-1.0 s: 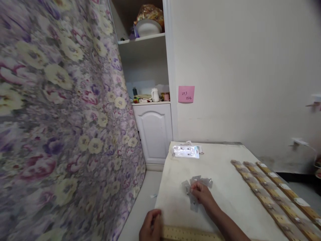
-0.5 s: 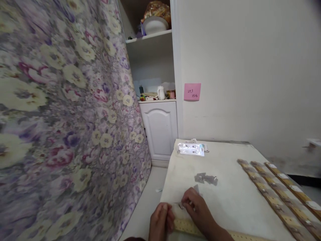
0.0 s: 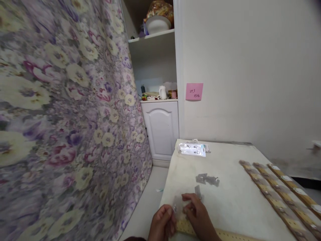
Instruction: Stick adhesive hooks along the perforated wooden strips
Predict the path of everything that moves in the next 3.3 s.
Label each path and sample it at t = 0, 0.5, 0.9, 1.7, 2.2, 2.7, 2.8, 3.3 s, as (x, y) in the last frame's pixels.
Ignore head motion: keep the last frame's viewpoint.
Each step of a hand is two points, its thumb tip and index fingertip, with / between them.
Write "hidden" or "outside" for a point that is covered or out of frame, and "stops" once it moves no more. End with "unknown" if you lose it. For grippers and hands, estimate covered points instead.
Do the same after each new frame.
clear adhesive hook: (176, 206) (182, 212) (182, 213) (176, 219) (168, 222) (167, 225) stops
left hand: (172, 207)/(173, 215) (177, 211)/(178, 214) (178, 212)/(177, 217) (173, 215)/(177, 227) (165, 228)/(167, 240) (165, 225)/(168, 236) stops
right hand: (185, 208)/(182, 200) (178, 210)/(182, 212) (180, 212)/(178, 209) (182, 217)/(182, 216) (174, 219)/(171, 217) (171, 217)/(169, 214) stops

